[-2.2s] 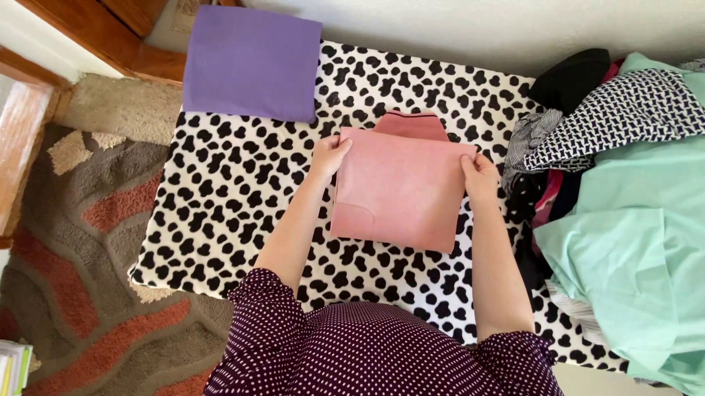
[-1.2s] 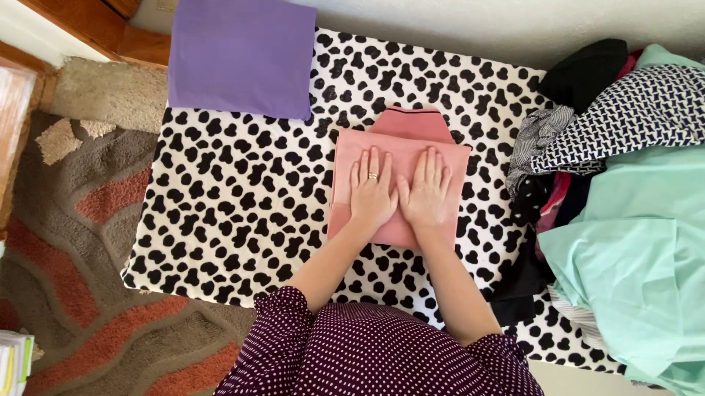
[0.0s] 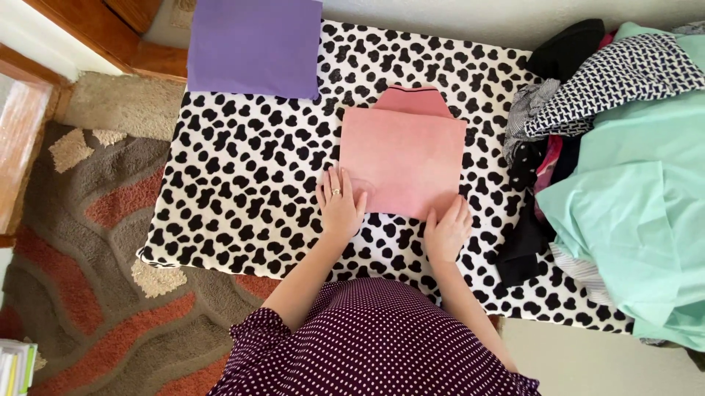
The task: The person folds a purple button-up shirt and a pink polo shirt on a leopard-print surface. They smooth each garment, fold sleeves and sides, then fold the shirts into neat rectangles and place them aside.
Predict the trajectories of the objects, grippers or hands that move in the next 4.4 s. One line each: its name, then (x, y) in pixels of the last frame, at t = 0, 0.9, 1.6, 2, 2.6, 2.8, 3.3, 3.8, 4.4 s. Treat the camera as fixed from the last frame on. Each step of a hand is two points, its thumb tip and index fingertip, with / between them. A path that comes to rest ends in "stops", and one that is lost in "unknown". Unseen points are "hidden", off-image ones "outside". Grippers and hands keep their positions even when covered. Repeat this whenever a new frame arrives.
pink polo shirt: (401, 155) (409, 135) (404, 169) (408, 141) (408, 165) stops
left hand: (365, 193)/(343, 170) (421, 158)/(417, 127) (346, 137)/(346, 133) (354, 164)/(350, 162) (347, 203)/(343, 184) (385, 189)/(383, 170) (393, 163)/(385, 134) (399, 150)/(385, 120) (404, 158)/(401, 126)
right hand: (432, 211)/(460, 196) (413, 201)/(381, 211) (470, 169)/(469, 157) (461, 168)/(478, 157) (447, 208)/(465, 187) (407, 197)/(421, 171) (414, 162)/(432, 138) (414, 150)/(439, 126) (404, 167)/(420, 140)

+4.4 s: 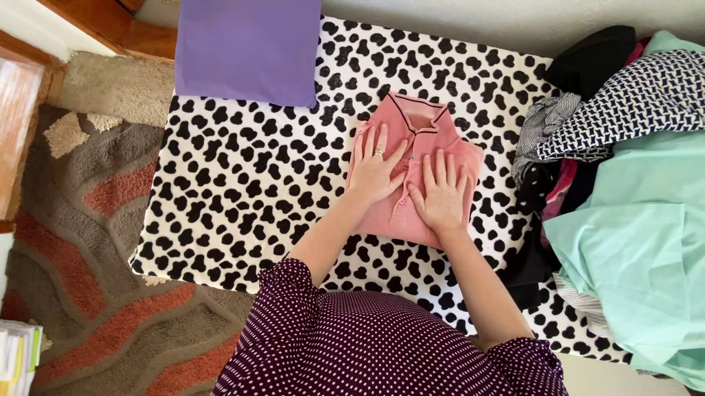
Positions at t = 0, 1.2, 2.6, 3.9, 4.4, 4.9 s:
left hand: (408, 172)/(407, 138) (363, 197)/(345, 171) (394, 131)/(385, 143) (381, 111)/(384, 106) (386, 111)/(383, 118) (377, 128)/(373, 129)
right hand: (408, 183)/(427, 154) (431, 209)/(470, 193) (427, 130)/(430, 132) (451, 120)/(453, 115) (469, 125)/(468, 129) (459, 139)/(461, 141)

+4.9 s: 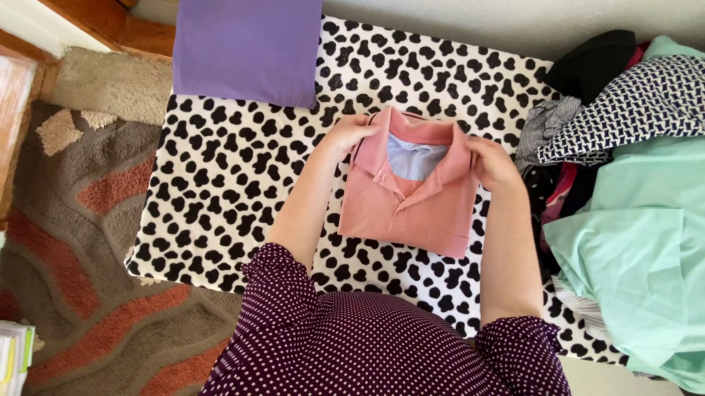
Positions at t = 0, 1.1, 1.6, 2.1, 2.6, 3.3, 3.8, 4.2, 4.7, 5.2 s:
pink polo shirt: (411, 185) (410, 182) (410, 182) (413, 183) (413, 183) (413, 183) (416, 185) (415, 197) (409, 201) (329, 175)
left hand: (377, 130)/(374, 130) (381, 116)/(383, 111) (378, 118)/(377, 110) (396, 151)/(388, 119) (386, 177)/(368, 146) (364, 196)/(348, 190) (361, 183)/(357, 192) (354, 194)/(349, 195) (373, 204)/(358, 194) (283, 161)/(281, 143)
right hand: (460, 142)/(462, 143) (459, 128)/(459, 129) (462, 134)/(472, 133) (425, 161)/(453, 137) (437, 183)/(477, 170) (459, 225)/(479, 221) (467, 213)/(470, 217) (460, 217)/(467, 215) (451, 212)/(458, 209) (388, 162)/(393, 147)

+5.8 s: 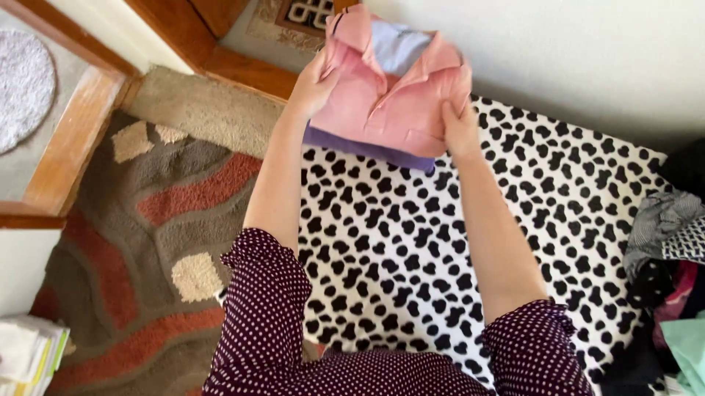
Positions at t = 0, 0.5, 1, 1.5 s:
pink polo shirt: (391, 88) (380, 97) stops
left hand: (339, 70)/(329, 38) (326, 91)/(316, 98) (317, 101)/(308, 104) (385, 218)/(368, 192)
right hand: (444, 104)/(447, 94) (434, 116)/(441, 113) (427, 129)/(437, 125) (418, 193)/(449, 177)

